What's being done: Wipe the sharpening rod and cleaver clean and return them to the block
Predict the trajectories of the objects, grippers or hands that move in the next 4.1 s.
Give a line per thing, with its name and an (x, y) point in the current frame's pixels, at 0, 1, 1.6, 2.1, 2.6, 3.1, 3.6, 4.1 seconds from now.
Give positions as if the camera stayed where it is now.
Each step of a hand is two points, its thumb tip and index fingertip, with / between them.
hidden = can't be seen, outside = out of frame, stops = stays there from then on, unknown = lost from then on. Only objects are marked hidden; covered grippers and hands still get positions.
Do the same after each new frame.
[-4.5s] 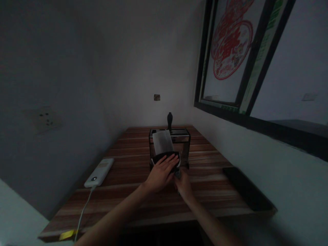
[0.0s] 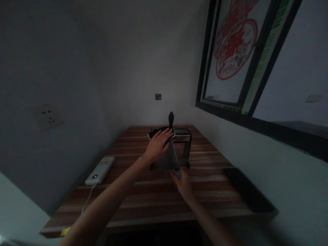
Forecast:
black cloth with white trim: (161, 133) (166, 156) (170, 167) (167, 160) (162, 138) (161, 132) (163, 139) (168, 160)
left hand: (169, 143)/(175, 134) (173, 170)/(180, 160) (176, 182)/(184, 171) (173, 175)/(181, 164) (168, 150)/(175, 141) (168, 141)/(174, 133) (169, 150)/(176, 141) (174, 175)/(181, 165)

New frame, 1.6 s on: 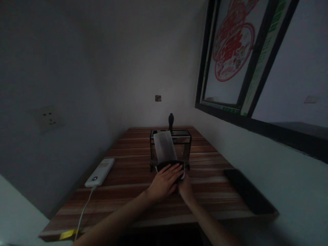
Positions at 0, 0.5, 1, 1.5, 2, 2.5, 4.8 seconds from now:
black cloth with white trim: (170, 168) (168, 161) (163, 140) (162, 133) (163, 140) (168, 161) (160, 133)
left hand: (176, 184)/(184, 172) (174, 176)/(182, 165) (168, 151)/(175, 142) (168, 142)/(174, 134) (169, 151)/(176, 142) (174, 176)/(182, 166) (168, 140)/(173, 132)

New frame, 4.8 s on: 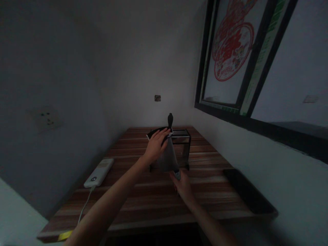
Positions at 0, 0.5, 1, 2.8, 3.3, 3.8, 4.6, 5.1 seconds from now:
black cloth with white trim: (159, 133) (162, 143) (168, 164) (160, 134) (161, 138) (167, 162) (170, 168) (166, 159)
left hand: (167, 140)/(172, 132) (169, 153)/(175, 145) (173, 178)/(181, 168) (168, 143)/(173, 134) (168, 148)/(174, 139) (174, 176)/(181, 166) (177, 183)/(183, 172) (173, 172)/(180, 162)

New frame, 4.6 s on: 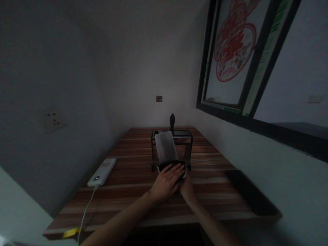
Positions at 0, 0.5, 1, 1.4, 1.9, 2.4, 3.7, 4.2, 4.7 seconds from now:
black cloth with white trim: (172, 168) (168, 159) (163, 138) (162, 134) (165, 146) (171, 169) (162, 135) (161, 135) (168, 161)
left hand: (179, 183)/(185, 172) (175, 172)/(182, 163) (170, 148)/(176, 139) (170, 142)/(174, 133) (171, 158)/(178, 148) (176, 184)/(184, 174) (169, 145)/(174, 136) (169, 144)/(174, 135) (174, 175)/(182, 166)

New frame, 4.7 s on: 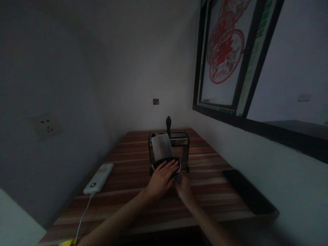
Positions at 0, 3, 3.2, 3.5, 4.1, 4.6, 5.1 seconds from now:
steel cleaver: hidden (169, 155) (172, 154) (175, 152) (161, 159) (161, 159) (164, 156)
black cloth with white trim: (166, 164) (146, 156) (151, 162) (161, 168) (161, 176) (157, 175) (158, 171)
left hand: (172, 178)/(180, 168) (139, 154)/(141, 150) (146, 159)/(147, 156) (157, 163)/(159, 160) (156, 170)/(161, 164) (150, 167)/(154, 161) (152, 160)/(156, 156)

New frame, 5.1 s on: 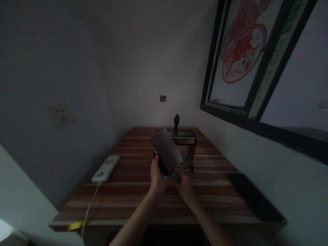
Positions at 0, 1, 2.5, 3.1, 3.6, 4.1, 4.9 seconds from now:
steel cleaver: (169, 154) (168, 151) hidden (170, 149) (169, 147) (171, 150) (169, 147)
black cloth with white trim: (163, 167) (161, 165) (174, 160) (174, 163) (170, 154) (162, 134) (167, 143)
left hand: (157, 156)/(161, 153) (158, 157)/(158, 153) (178, 172)/(188, 164) (179, 177)/(188, 169) (176, 167)/(182, 153) (171, 143)/(176, 133) (175, 153)/(180, 143)

